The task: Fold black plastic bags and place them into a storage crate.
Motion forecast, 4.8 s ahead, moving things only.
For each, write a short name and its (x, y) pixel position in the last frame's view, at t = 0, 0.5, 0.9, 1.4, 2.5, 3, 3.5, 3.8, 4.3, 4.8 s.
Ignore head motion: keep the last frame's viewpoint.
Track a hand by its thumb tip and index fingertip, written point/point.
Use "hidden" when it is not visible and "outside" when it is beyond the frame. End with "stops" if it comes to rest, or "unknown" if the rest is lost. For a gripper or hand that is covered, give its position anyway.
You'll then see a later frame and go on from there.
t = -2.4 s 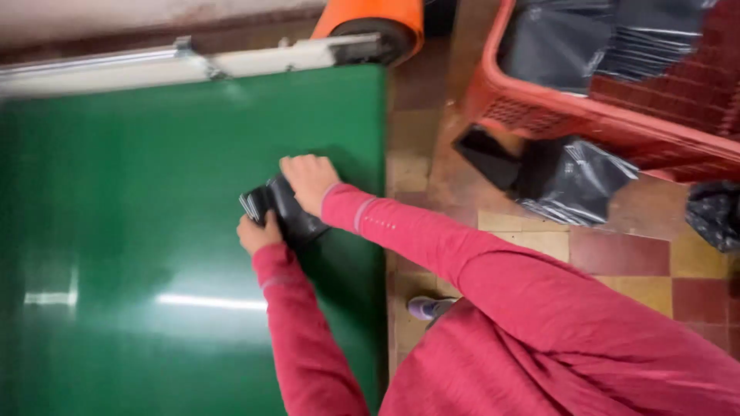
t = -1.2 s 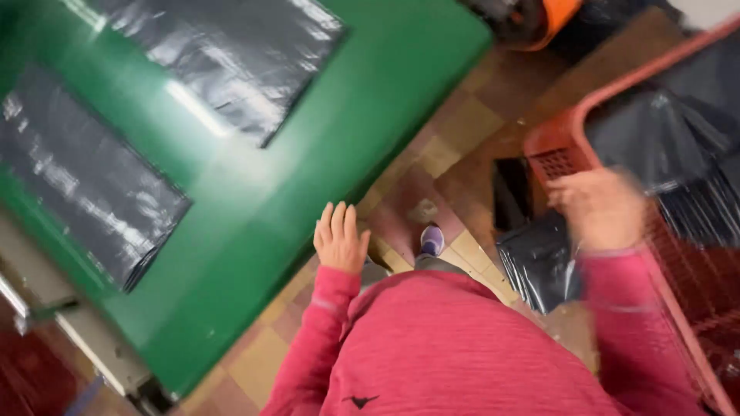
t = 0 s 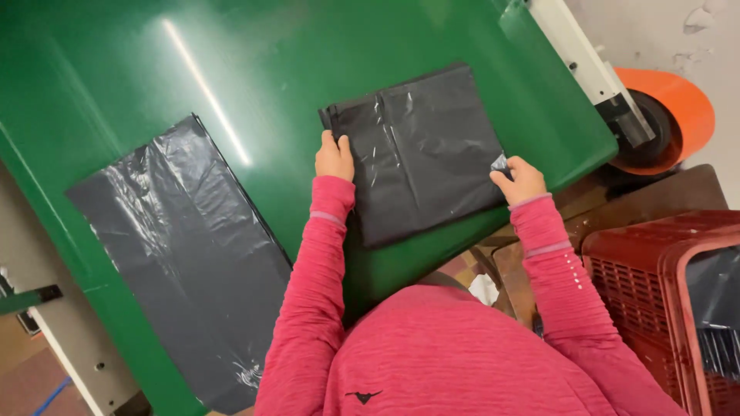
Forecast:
black plastic bag: (414, 154) (432, 140) (440, 167) (442, 179) (289, 226) stops
black plastic bag: (185, 260) (185, 260) (185, 260) (185, 260) (185, 260) (171, 248) (24, 291) (141, 237) (120, 203) (50, 254)
left hand: (342, 136)/(330, 131) (438, 178)/(427, 153) (361, 152)/(400, 145) (373, 221)/(356, 192) (383, 249)/(371, 250) (192, 297)/(203, 298) (95, 275)/(124, 260) (151, 225)/(140, 215) (180, 226)/(154, 205) (97, 265)/(107, 244)
right hand: (492, 175)/(503, 169) (468, 94)/(476, 51) (472, 120)/(474, 111) (500, 196)/(496, 194) (490, 237)/(495, 231) (325, 258)/(319, 254) (283, 208)/(270, 206) (254, 177)/(254, 172) (240, 167)/(238, 151) (240, 232)/(226, 227)

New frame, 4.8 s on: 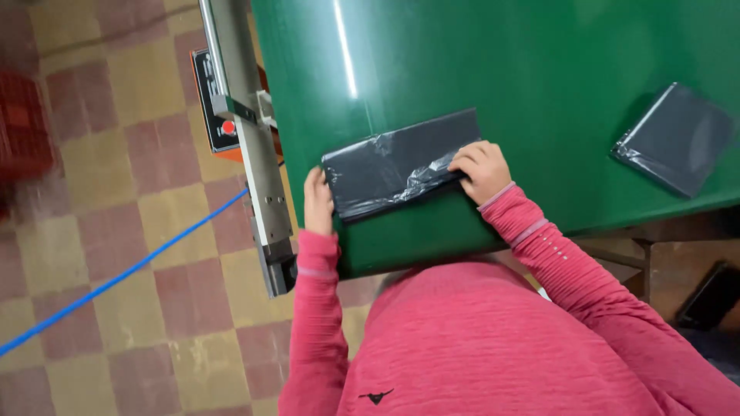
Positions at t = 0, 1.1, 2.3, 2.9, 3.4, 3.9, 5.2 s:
black plastic bag: (675, 139) (675, 139) outside outside outside outside outside
black plastic bag: (402, 164) (513, 194) outside outside outside outside hidden
left hand: (321, 184)/(321, 165) (451, 177)/(434, 169) (719, 90)/(684, 77) outside outside outside (682, 291)/(701, 287)
right hand: (463, 173)/(454, 166) (485, 206)/(488, 205) outside outside outside outside outside

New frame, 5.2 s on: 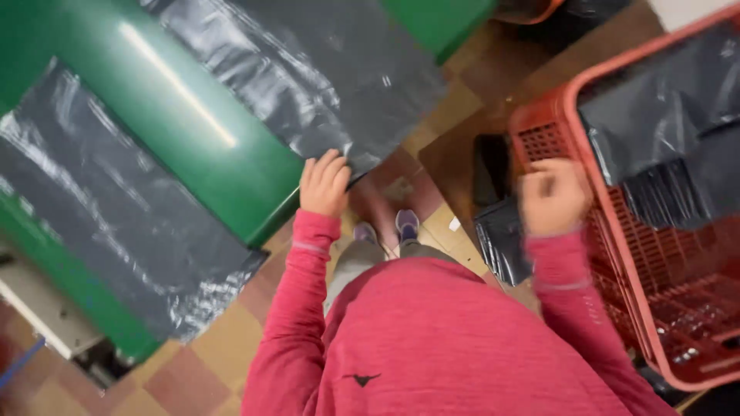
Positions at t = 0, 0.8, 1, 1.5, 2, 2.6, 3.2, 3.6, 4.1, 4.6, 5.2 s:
black plastic bag: (312, 64) (217, 129) (204, 129) (188, 121) (171, 133) (188, 157) (155, 202) (104, 323) stops
black plastic bag: (121, 202) (121, 202) (121, 202) (121, 202) (121, 202) (121, 202) (121, 202) (121, 202) (78, 296) outside (59, 316)
left hand: (338, 180)/(342, 170) (204, 105)/(196, 106) (205, 101)/(197, 102) (279, 133)/(277, 119) (193, 154)/(232, 137) (282, 196)/(278, 195) (241, 143)/(222, 142) (189, 316)/(202, 314) (157, 317)/(169, 321) (110, 378)/(118, 372) (61, 297)/(49, 292)
right hand: (543, 174)/(546, 171) (382, 121)/(393, 109) (386, 116)/(399, 109) (310, 48)/(304, 18) (349, 120)/(338, 115) (282, 202)/(255, 182) (344, 148)/(349, 145) (287, 267)/(288, 256) (228, 263)/(232, 260) (204, 308)/(200, 282) (141, 204)/(147, 213)

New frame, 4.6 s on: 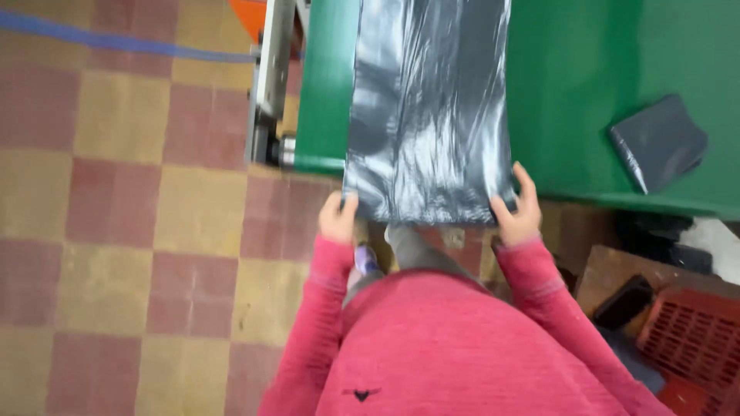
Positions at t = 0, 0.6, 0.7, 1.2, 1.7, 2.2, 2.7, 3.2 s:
black plastic bag: (430, 104) (436, 118) (439, 120) (456, 106) (470, 131) (488, 150) (496, 143) (674, 144)
left hand: (354, 192)/(356, 192) (371, 88)/(367, 76) (373, 93)/(368, 77) (395, 77)/(414, 86) (388, 148)/(368, 117) (427, 201)/(421, 199) (467, 124)/(446, 125) (604, 133)/(597, 128)
right hand: (494, 197)/(510, 173) (521, 63)/(491, 74) (497, 69)/(501, 64) (485, 72)/(490, 53) (497, 173)/(497, 163) (439, 211)/(431, 193) (487, 170)/(483, 164) (628, 173)/(649, 169)

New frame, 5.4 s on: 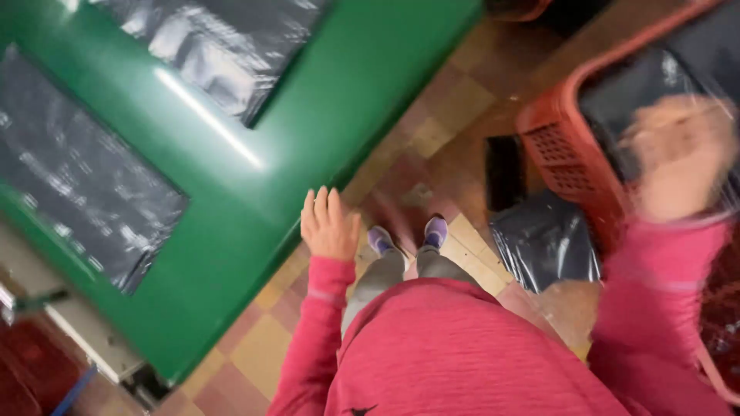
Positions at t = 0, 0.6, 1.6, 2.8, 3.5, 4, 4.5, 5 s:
black plastic bag: (220, 40) (304, 140) (295, 151) (311, 197) (290, 219) (271, 241) (214, 365) (214, 365)
black plastic bag: (81, 173) (81, 173) (81, 173) (81, 173) (81, 173) (81, 173) (81, 173) (134, 340)
left hand: (356, 214)/(334, 190) (355, 234)/(353, 224) (235, 157)/(213, 151) (341, 184)/(319, 159) (323, 231)/(327, 235) (284, 198)/(278, 201) (216, 334)/(222, 329) (189, 380)/(196, 374)
right hand: (638, 140)/(647, 123) (464, 156)/(438, 146) (346, 91)/(338, 50) (321, 187)/(310, 155) (354, 254)/(328, 248) (377, 204)/(376, 193) (323, 283)/(325, 269) (288, 313)/(291, 301)

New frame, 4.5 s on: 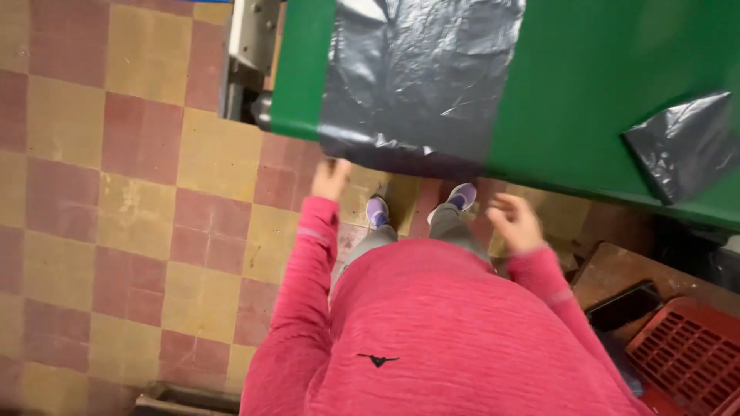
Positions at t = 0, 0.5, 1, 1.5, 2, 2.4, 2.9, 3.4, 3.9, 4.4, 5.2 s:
black plastic bag: (687, 147) (687, 147) (687, 147) (687, 147) (687, 147) (687, 147) (687, 147) (687, 147) (720, 217) (662, 224) outside
black plastic bag: (419, 69) (377, 105) (339, 108) (349, 103) (351, 106) (350, 118) (400, 163) (453, 174) (674, 190) (641, 205) outside
left hand: (350, 162)/(343, 161) (306, 178)/(312, 179) (271, 124)/(286, 131) (279, 94)/(270, 80) (272, 75)/(323, 89) (299, 150)/(274, 114) (365, 159)/(370, 166) (425, 156)/(410, 146) (631, 167)/(613, 155) (602, 178)/(582, 154) (691, 389)/(713, 390)
right hand: (501, 206)/(506, 195) (458, 203)/(462, 196) (477, 126)/(458, 125) (407, 69)/(423, 35) (398, 82)/(396, 65) (409, 161)/(402, 144) (383, 204)/(376, 192) (444, 184)/(442, 183) (675, 197)/(716, 202) (656, 218)/(694, 218) outside

